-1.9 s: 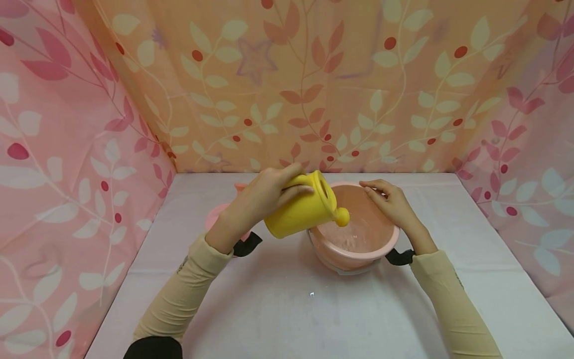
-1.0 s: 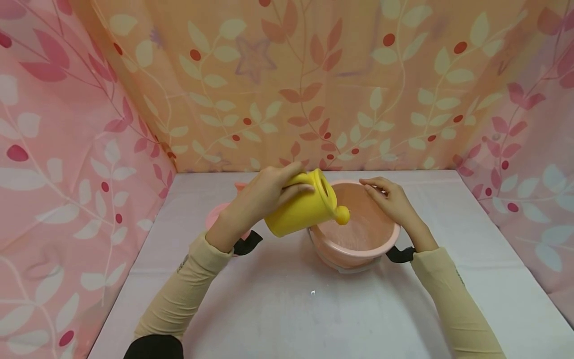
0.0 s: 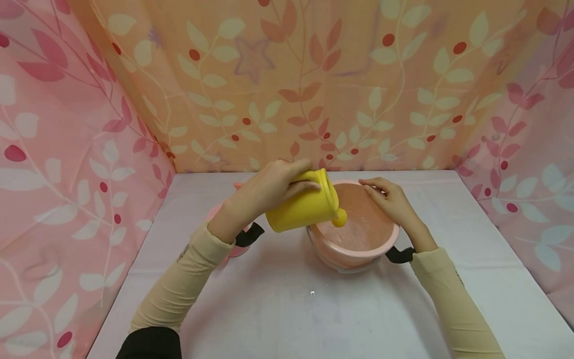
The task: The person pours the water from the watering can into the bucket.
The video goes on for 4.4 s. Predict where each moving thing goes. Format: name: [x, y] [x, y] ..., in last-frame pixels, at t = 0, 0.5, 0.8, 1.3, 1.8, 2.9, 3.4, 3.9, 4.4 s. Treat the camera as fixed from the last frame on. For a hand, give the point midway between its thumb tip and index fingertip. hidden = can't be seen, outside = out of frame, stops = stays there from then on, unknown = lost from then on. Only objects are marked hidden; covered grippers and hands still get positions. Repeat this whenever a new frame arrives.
yellow watering can: [301, 202] [301, 201] [299, 200] [297, 199] [292, 197] [282, 196] [277, 199] [274, 202] [274, 207]
left hand: [312, 186] [316, 184] [317, 182] [309, 183] [301, 181] [287, 179] [277, 182] [260, 191] [258, 197]

